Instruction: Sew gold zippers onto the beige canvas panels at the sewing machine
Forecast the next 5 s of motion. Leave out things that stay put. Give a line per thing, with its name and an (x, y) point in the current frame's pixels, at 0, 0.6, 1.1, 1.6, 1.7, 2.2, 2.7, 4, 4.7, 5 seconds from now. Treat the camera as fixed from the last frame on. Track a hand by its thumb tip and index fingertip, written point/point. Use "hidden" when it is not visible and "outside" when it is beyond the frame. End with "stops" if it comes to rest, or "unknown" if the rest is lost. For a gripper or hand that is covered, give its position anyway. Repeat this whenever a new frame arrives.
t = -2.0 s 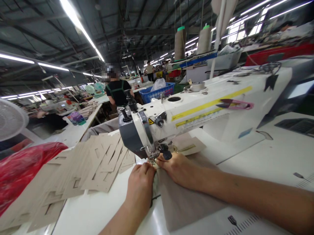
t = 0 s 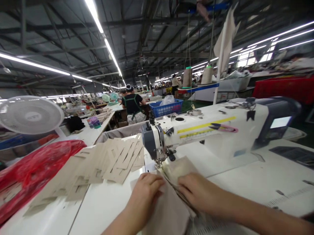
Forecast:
beige canvas panel with gold zipper: (174, 195) (176, 193) (184, 193) (188, 194) (189, 194) (194, 196) (186, 200) (178, 183) (176, 181) (176, 179)
left hand: (160, 192)/(168, 186) (166, 177)/(170, 179) (161, 169)/(164, 170) (161, 194)/(171, 190) (161, 188)/(169, 184) (162, 191)/(168, 186) (159, 188)/(168, 175) (161, 183)/(168, 179) (157, 180)/(164, 176) (157, 179)/(163, 177)

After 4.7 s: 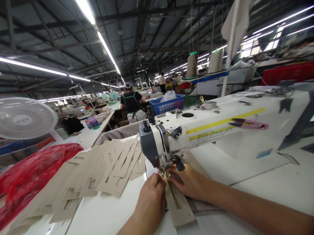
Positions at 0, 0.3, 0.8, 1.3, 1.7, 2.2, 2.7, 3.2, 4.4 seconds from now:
beige canvas panel with gold zipper: (185, 193) (185, 190) (185, 189) (190, 183) (189, 175) (189, 175) (189, 170) (188, 169) (184, 163)
left hand: (161, 192)/(170, 185) (161, 190)/(169, 186) (160, 189)/(167, 186) (166, 200)/(175, 193) (164, 201)/(173, 190) (167, 198)/(175, 199) (168, 187)/(172, 187) (162, 193)/(170, 191) (163, 180)/(165, 181)
right hand: (171, 177)/(165, 176) (171, 177)/(163, 175) (169, 168)/(167, 171) (185, 226)/(171, 196) (180, 203)/(168, 192) (182, 200)/(171, 196) (178, 190)/(168, 187) (181, 189)/(168, 184) (173, 176)/(165, 179)

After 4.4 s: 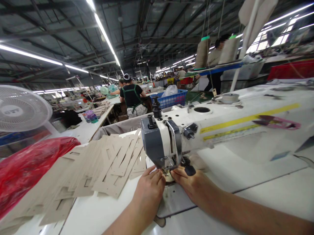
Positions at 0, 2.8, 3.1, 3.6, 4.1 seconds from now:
beige canvas panel with gold zipper: (189, 163) (210, 202) (203, 201) (201, 197) (200, 194)
left hand: (166, 182)/(168, 183) (171, 200)/(176, 194) (166, 185)/(172, 186) (167, 181)/(171, 184) (165, 180)/(169, 182)
right hand: (176, 177)/(167, 180) (192, 158)/(197, 164) (177, 183)/(172, 183) (178, 180)/(173, 181) (177, 177)/(173, 181)

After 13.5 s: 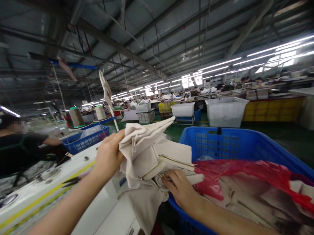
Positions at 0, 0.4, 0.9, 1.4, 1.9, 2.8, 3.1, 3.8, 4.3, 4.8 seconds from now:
bundle of beige zippered panels: (152, 163) (128, 137) (161, 168) (161, 168) (156, 169) (161, 175) (157, 175) stops
beige canvas panel with gold zipper: hidden hidden hidden hidden hidden hidden (234, 208) outside outside outside
right hand: (169, 183)/(161, 179) (162, 185)/(156, 183) (158, 195)/(153, 192) (158, 201)/(153, 199) (157, 197)/(153, 195) (199, 207)/(194, 191) (229, 195)/(223, 189) unknown

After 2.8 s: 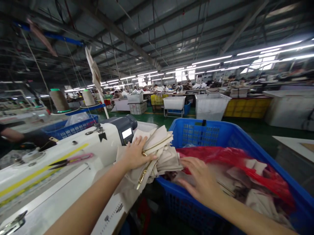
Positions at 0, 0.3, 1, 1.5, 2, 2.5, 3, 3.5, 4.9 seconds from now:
beige canvas panel with gold zipper: hidden (206, 180) outside outside outside outside outside outside outside
left hand: (156, 156)/(146, 137) (156, 169)/(146, 143) unknown
right hand: (180, 181)/(177, 169) (204, 170)/(200, 167) outside outside outside (77, 234)/(88, 220) (81, 213)/(85, 216) outside outside

